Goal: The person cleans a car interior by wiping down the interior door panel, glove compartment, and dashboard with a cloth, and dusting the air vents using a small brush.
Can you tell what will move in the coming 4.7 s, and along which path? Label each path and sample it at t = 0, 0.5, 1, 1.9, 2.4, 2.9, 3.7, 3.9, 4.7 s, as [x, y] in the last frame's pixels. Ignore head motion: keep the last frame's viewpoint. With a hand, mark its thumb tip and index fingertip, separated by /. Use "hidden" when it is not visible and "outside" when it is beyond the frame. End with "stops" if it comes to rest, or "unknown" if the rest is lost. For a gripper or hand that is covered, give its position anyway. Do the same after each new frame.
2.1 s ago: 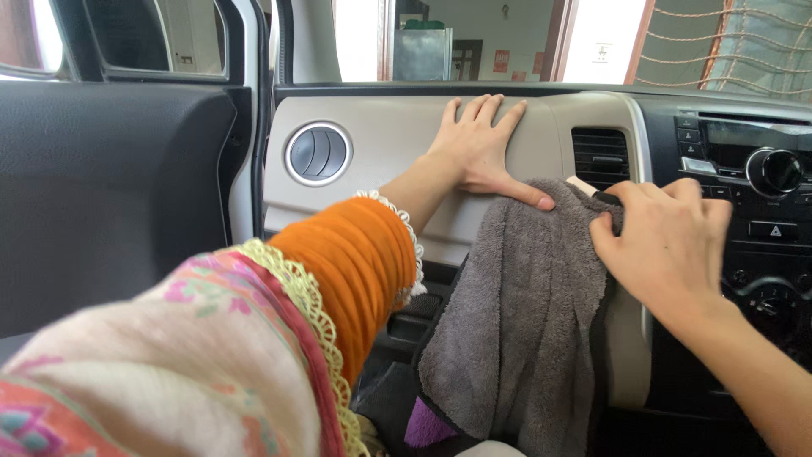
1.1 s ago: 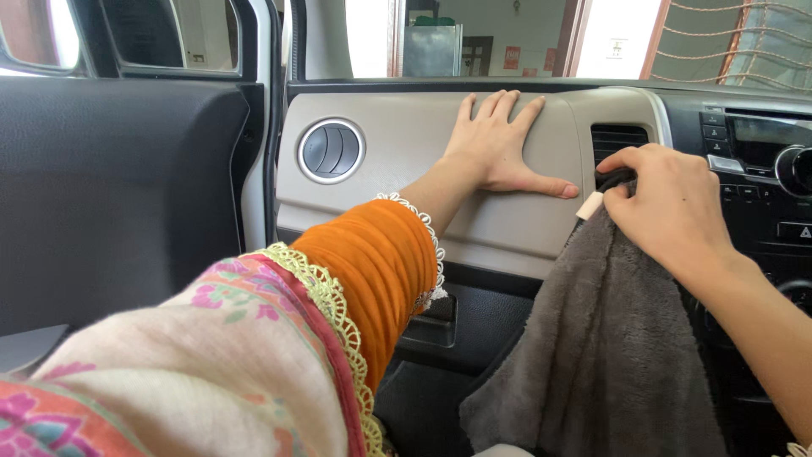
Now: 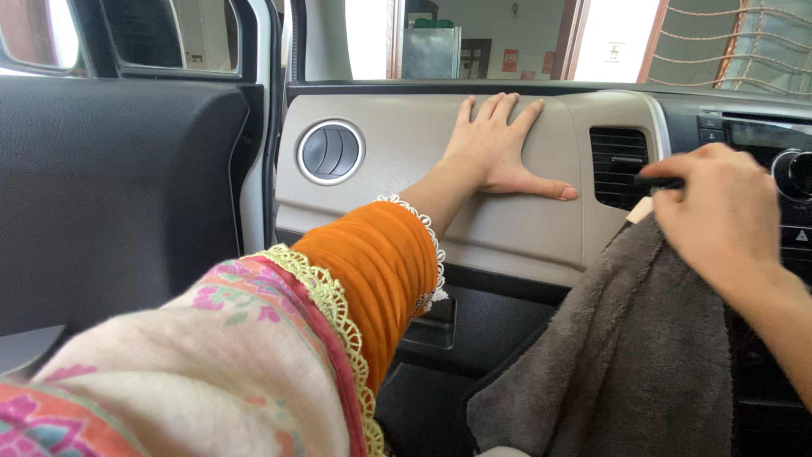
gray and purple microfiber cloth: [628, 349] [616, 332] [615, 342] [604, 351] [616, 345] [623, 347] [614, 363] stops
right hand: [678, 185]/[657, 173] [638, 166]/[626, 154] [629, 184]/[612, 166] [636, 205]/[620, 176] [634, 192]/[612, 177] [653, 196]/[629, 183] [625, 213]/[636, 185] [605, 212]/[626, 179] [627, 217]/[629, 185]

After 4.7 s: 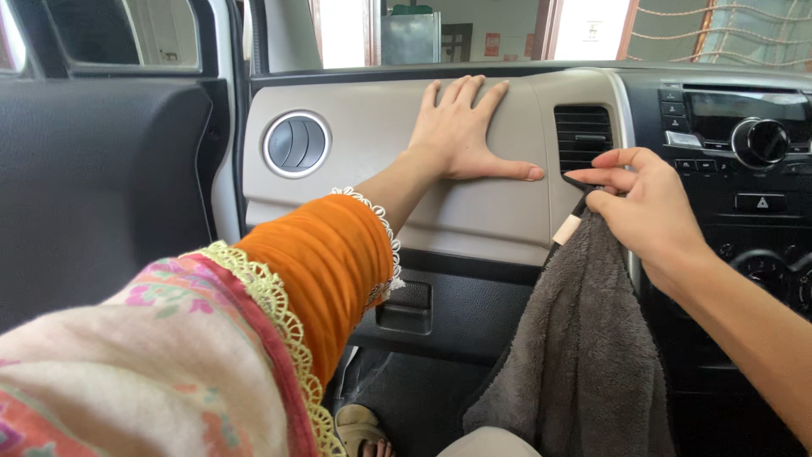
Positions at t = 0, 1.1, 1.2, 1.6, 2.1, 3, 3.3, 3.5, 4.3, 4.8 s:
gray and purple microfiber cloth: [581, 343] [601, 351] [594, 352] [593, 347] [618, 317] [615, 308] [603, 288] [602, 283] [597, 291] [602, 285]
left hand: [534, 185]/[498, 82] [534, 186]/[497, 84] [532, 187]/[496, 84] [532, 186]/[497, 81] [543, 142]/[502, 74] [535, 126]/[505, 70] stops
right hand: [594, 198]/[595, 166] [615, 211]/[606, 178] [606, 212]/[596, 179] [610, 211]/[605, 177] [665, 135]/[644, 126] [644, 128]/[612, 120] [607, 92]/[597, 92] [591, 108]/[588, 91] [577, 111]/[589, 94] [602, 94]/[630, 75]

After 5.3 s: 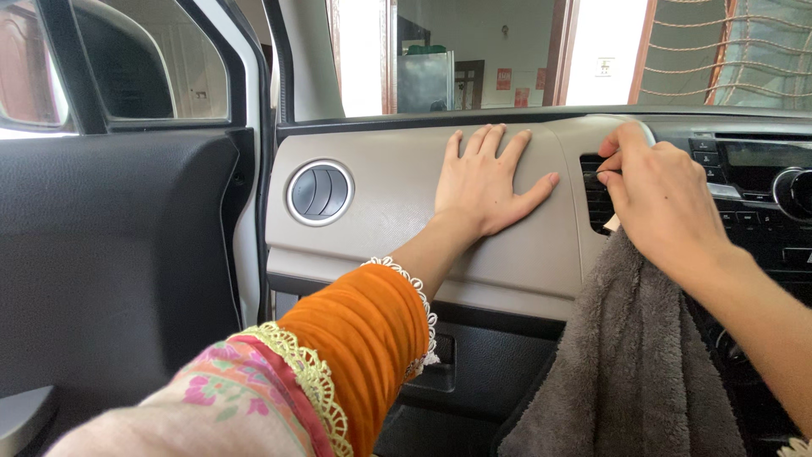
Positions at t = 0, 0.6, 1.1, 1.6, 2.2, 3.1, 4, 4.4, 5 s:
gray and purple microfiber cloth: [624, 355] [621, 352] [631, 352] [622, 366] [626, 369] [620, 383] [621, 385] [621, 382] [620, 369]
left hand: [552, 180]/[520, 130] [554, 180]/[523, 128] [555, 177]/[523, 126] [553, 177]/[521, 127] [550, 176]/[519, 125] [552, 175]/[520, 125] [546, 176]/[516, 125] [545, 178]/[516, 129] [642, 294]/[610, 269]
right hand: [603, 170]/[612, 152] [594, 173]/[616, 151] [623, 158]/[654, 147] [602, 174]/[601, 172] [624, 180]/[644, 175] [598, 197]/[606, 179] [598, 212]/[615, 204] [605, 202]/[624, 197] [652, 183]/[676, 180]

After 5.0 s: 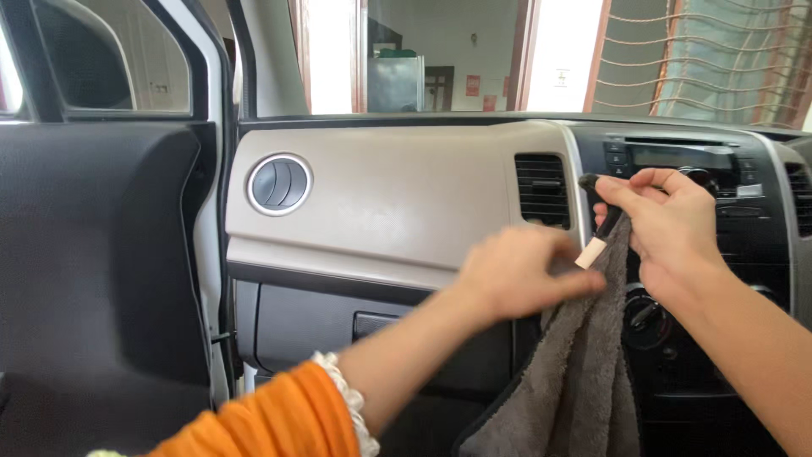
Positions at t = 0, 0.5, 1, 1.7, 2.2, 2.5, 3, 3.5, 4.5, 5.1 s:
gray and purple microfiber cloth: [577, 362] [574, 346] [516, 315] [553, 292] [607, 336] [604, 351] [626, 332] [624, 348] [634, 359] [669, 343]
left hand: [597, 289]/[568, 266] [548, 249]/[540, 246] [537, 163]/[521, 184] [574, 136]/[551, 115] [567, 132]/[555, 123] [565, 125]/[552, 120] [547, 146]/[552, 146] [554, 129]/[540, 119] [548, 133]/[548, 136] [551, 146]/[553, 144]
right hand: [607, 181]/[628, 178] [631, 191]/[645, 184] [579, 234]/[560, 218] [581, 171]/[597, 127] [688, 155]/[705, 126] [590, 158]/[600, 156] [669, 144]/[687, 147] [574, 156]/[588, 164] [625, 143]/[603, 129] [645, 146]/[606, 126]

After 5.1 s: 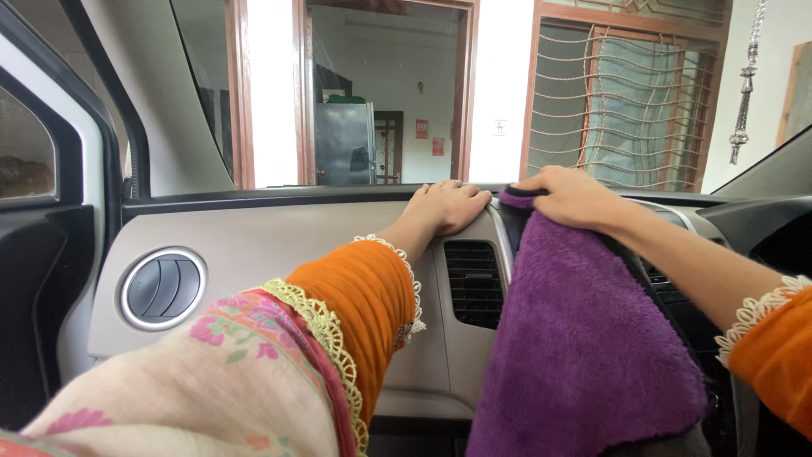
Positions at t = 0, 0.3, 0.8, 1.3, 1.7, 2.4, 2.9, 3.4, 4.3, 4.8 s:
gray and purple microfiber cloth: [584, 336] [585, 329] [580, 341] [595, 335] [622, 344] [618, 355] [584, 363] [584, 363] [619, 371] [609, 373]
left hand: [483, 201]/[484, 201] [481, 204]/[484, 201] [479, 195]/[475, 198] [481, 195]/[479, 193] [478, 190]/[475, 191] [472, 193]/[472, 193] [470, 188]/[468, 188] [469, 193]/[471, 194] [466, 180]/[454, 186] [461, 177]/[449, 180]
right hand: [542, 199]/[517, 188] [548, 195]/[528, 188] [511, 198]/[520, 198] [581, 193]/[565, 194] [583, 200]/[553, 182] [544, 201]/[510, 192] [508, 210]/[488, 199] [552, 205]/[548, 201] [553, 210]/[535, 199] [550, 214]/[527, 197]

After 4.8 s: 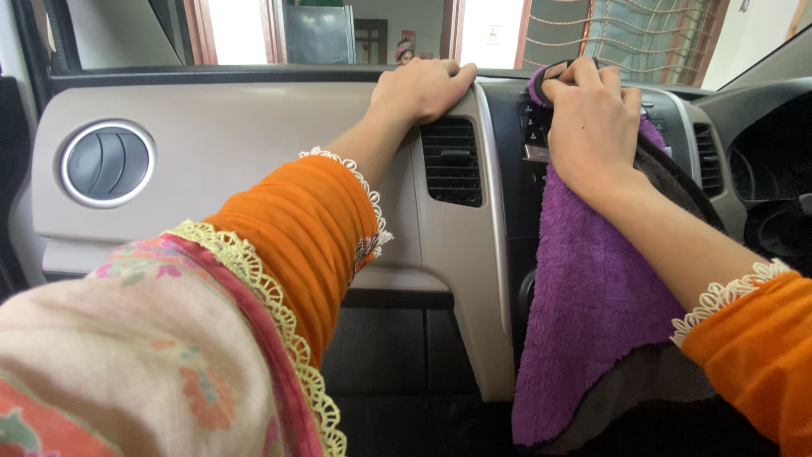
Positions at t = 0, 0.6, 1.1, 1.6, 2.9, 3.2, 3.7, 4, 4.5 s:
gray and purple microfiber cloth: [603, 286] [606, 279] [590, 284] [558, 305] [534, 285] [537, 290] [532, 306] [533, 309] [529, 314]
left hand: [467, 66]/[453, 74] [466, 65]/[451, 77] [470, 73]/[442, 85] [469, 82]/[448, 82] [476, 100]/[450, 71] [483, 148]/[453, 93] [482, 170]/[458, 115] [484, 177]/[458, 119] [507, 200]/[481, 119]
right hand: [566, 115]/[543, 94] [558, 116]/[545, 103] [552, 124]/[547, 109] [530, 151]/[535, 142] [491, 178]/[518, 123] [500, 186]/[520, 133] [495, 220]/[512, 163] [494, 225]/[513, 168] [494, 242]/[512, 189]

